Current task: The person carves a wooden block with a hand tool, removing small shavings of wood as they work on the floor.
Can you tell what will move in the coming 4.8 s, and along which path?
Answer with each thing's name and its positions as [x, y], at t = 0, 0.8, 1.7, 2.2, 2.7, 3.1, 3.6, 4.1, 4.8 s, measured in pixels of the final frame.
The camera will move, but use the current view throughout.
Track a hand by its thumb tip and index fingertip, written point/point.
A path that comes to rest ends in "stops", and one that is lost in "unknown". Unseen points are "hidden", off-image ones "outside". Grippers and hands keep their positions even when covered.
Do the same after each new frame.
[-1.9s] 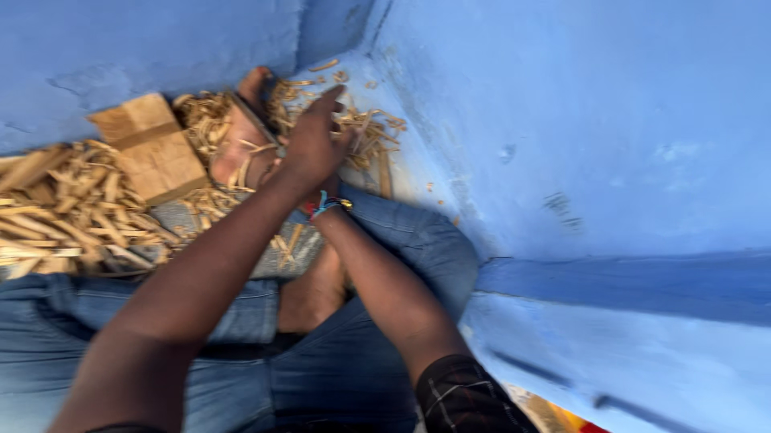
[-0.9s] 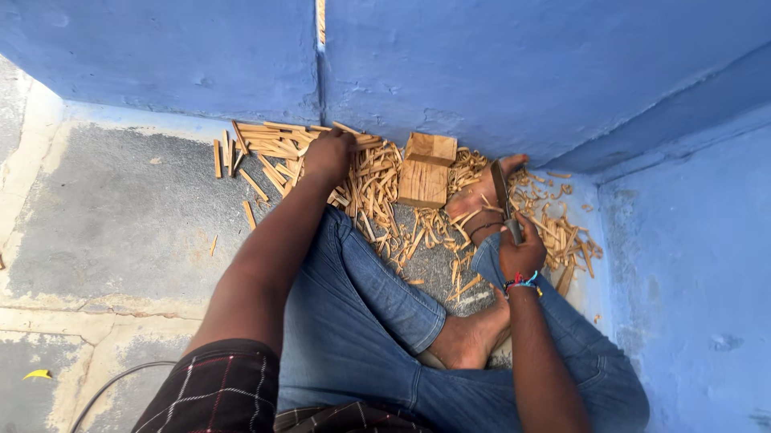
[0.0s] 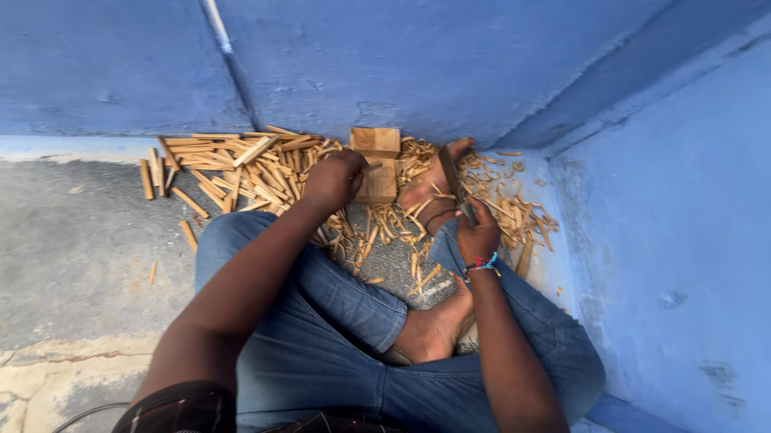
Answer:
wide flat chisel: [460, 195] [431, 200] [384, 226] [380, 237] [382, 219] [384, 217] [415, 206] [417, 213] [399, 238]
left hand: [359, 177]/[361, 167] [365, 195]/[372, 187] [411, 240]/[407, 237] [418, 253]/[414, 253] [418, 226]/[415, 228] [421, 215]/[416, 220] [365, 174]/[367, 167] [366, 196]/[370, 187] [365, 197]/[373, 186]
right hand: [460, 212]/[471, 197] [433, 218]/[432, 205] [384, 268]/[391, 251] [383, 272]/[380, 275] [385, 241]/[384, 242] [385, 235]/[383, 237] [411, 226]/[422, 206] [405, 229]/[406, 218] [394, 261]/[405, 235]

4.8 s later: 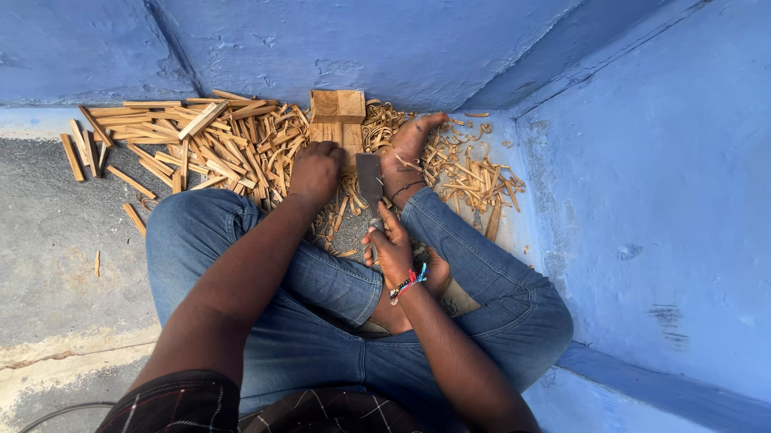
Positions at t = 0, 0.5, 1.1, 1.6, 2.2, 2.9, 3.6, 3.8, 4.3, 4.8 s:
wide flat chisel: [373, 207] [369, 207] [357, 217] [352, 181] [376, 198] [368, 213] [359, 211] [353, 185] [351, 188] [348, 205]
left hand: [334, 166]/[342, 155] [352, 176]/[355, 153] [399, 213]/[389, 218] [393, 165]/[379, 171] [332, 165]/[340, 152] [358, 179]/[365, 163] [391, 203]/[380, 207] [388, 178]/[373, 184] [386, 180]/[372, 186] [383, 187]/[369, 193]
right hand: [370, 231]/[379, 204] [367, 226]/[375, 204] [365, 237]/[361, 243] [357, 194]/[352, 193] [374, 216]/[379, 194] [365, 231]/[371, 207] [363, 226]/[362, 231] [357, 203]/[355, 206] [356, 205]/[354, 205] [348, 216]/[347, 214]

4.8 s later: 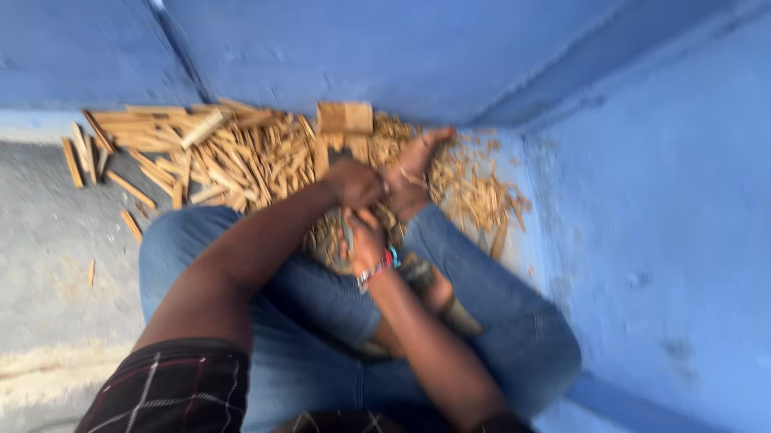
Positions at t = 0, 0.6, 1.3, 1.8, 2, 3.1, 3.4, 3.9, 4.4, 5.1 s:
wide flat chisel: [345, 202] [346, 180] [368, 163] [391, 195] [380, 192] [365, 200] [366, 225] [357, 217] [357, 181] [390, 197]
thin wooden stick: [343, 124] [343, 124] [337, 122] [339, 136] [341, 137] stops
left hand: [381, 185]/[366, 192] [387, 171]/[375, 175] [318, 124]/[325, 122] [332, 163]/[343, 147] [332, 162]/[337, 151] [336, 161]/[342, 149] [381, 205]/[386, 199] [394, 216]/[384, 217] [399, 178]/[392, 180] [323, 148]/[305, 148]
right hand: [345, 213]/[343, 211] [350, 192]/[349, 194] [368, 179]/[375, 155] [386, 212]/[388, 190] [377, 213]/[378, 194] [362, 222]/[369, 197] [364, 242]/[371, 218] [357, 241]/[357, 242] [358, 200]/[358, 203] [388, 206]/[387, 195]

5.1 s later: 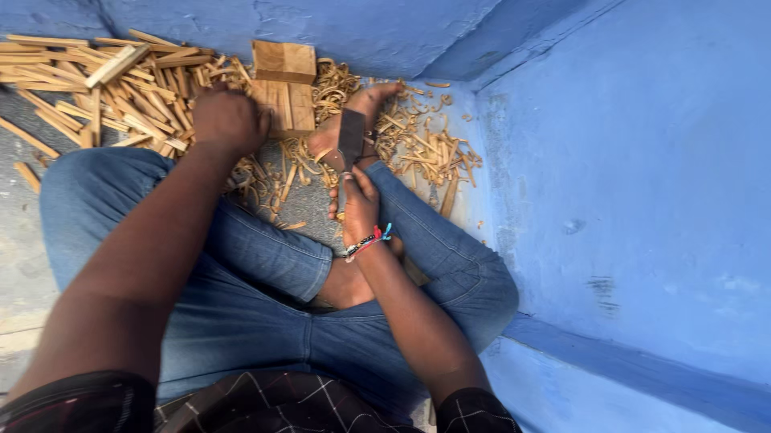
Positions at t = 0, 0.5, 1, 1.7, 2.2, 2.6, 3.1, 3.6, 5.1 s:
wide flat chisel: [348, 165] [340, 170] [322, 179] [314, 182] [313, 159] [307, 159] [304, 157] [357, 151] [313, 180]
left hand: [269, 113]/[250, 114] [289, 131]/[289, 119] [292, 132]/[291, 106] [348, 176]/[337, 178] [349, 150]/[334, 156] [348, 159]/[333, 165] [339, 135]/[330, 142] [276, 112]/[270, 81] [351, 170]/[344, 172]
right hand: [346, 174]/[345, 162] [334, 183]/[333, 169] [321, 200]/[331, 173] [316, 198]/[314, 205] [314, 172]/[313, 175] [311, 182]/[311, 187] [307, 169]/[307, 158] [352, 167]/[352, 154] [312, 205]/[315, 202]

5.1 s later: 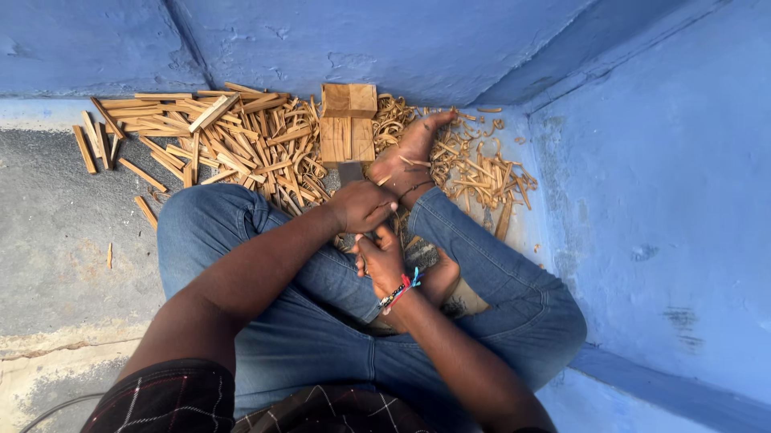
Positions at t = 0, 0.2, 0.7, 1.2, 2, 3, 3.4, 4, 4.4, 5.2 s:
wide flat chisel: [359, 214] [357, 211] [359, 200] [385, 204] [369, 214] [370, 177] [407, 194] [404, 194] [391, 187] [374, 210]
left hand: [395, 206]/[388, 207] [392, 202]/[386, 206] [397, 185]/[389, 186] [317, 133]/[322, 127] [366, 185]/[368, 178] [366, 122]/[369, 120] [345, 157]/[334, 138] [342, 151]/[354, 142] [336, 151]/[345, 145] [397, 209]/[397, 206]
right hand: [357, 237]/[359, 234] [355, 233]/[356, 235] [359, 207]/[359, 207] [379, 223]/[389, 200] [364, 237]/[371, 215] [367, 194]/[373, 175] [402, 210]/[410, 186] [399, 216]/[409, 192] [388, 209]/[395, 185] [374, 233]/[373, 224]

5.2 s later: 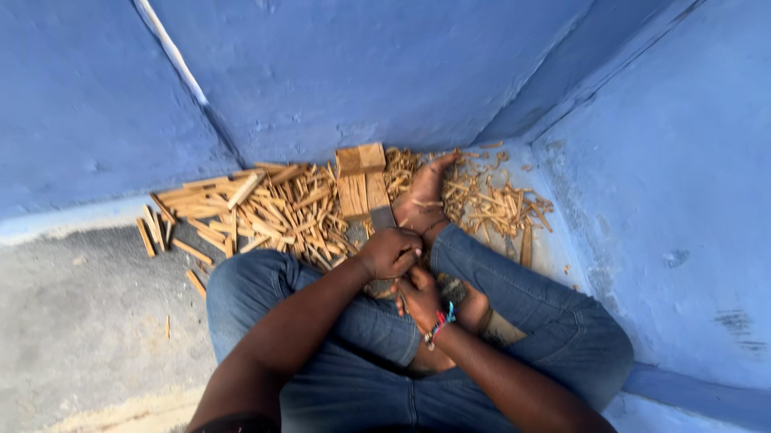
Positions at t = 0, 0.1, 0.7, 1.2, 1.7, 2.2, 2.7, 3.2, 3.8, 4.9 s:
wide flat chisel: [392, 255] [388, 256] [377, 244] [386, 228] [397, 246] [387, 249] [374, 235] [375, 238] [409, 208] [379, 175]
left hand: [412, 251]/[412, 248] [415, 257]/[414, 254] [412, 240]/[409, 242] [375, 195]/[378, 195] [355, 212]/[362, 197] [356, 207]/[363, 193] [354, 198]/[358, 189] [337, 207]/[340, 186] [340, 193]/[349, 187] [371, 190]/[370, 189]
right hand: [395, 278]/[394, 269] [391, 277]/[389, 280] [380, 264]/[380, 272] [388, 246]/[391, 228] [398, 267]/[401, 243] [389, 263]/[391, 242] [380, 248]/[379, 231] [376, 247]/[378, 228] [408, 226]/[411, 200] [405, 129]/[401, 150]

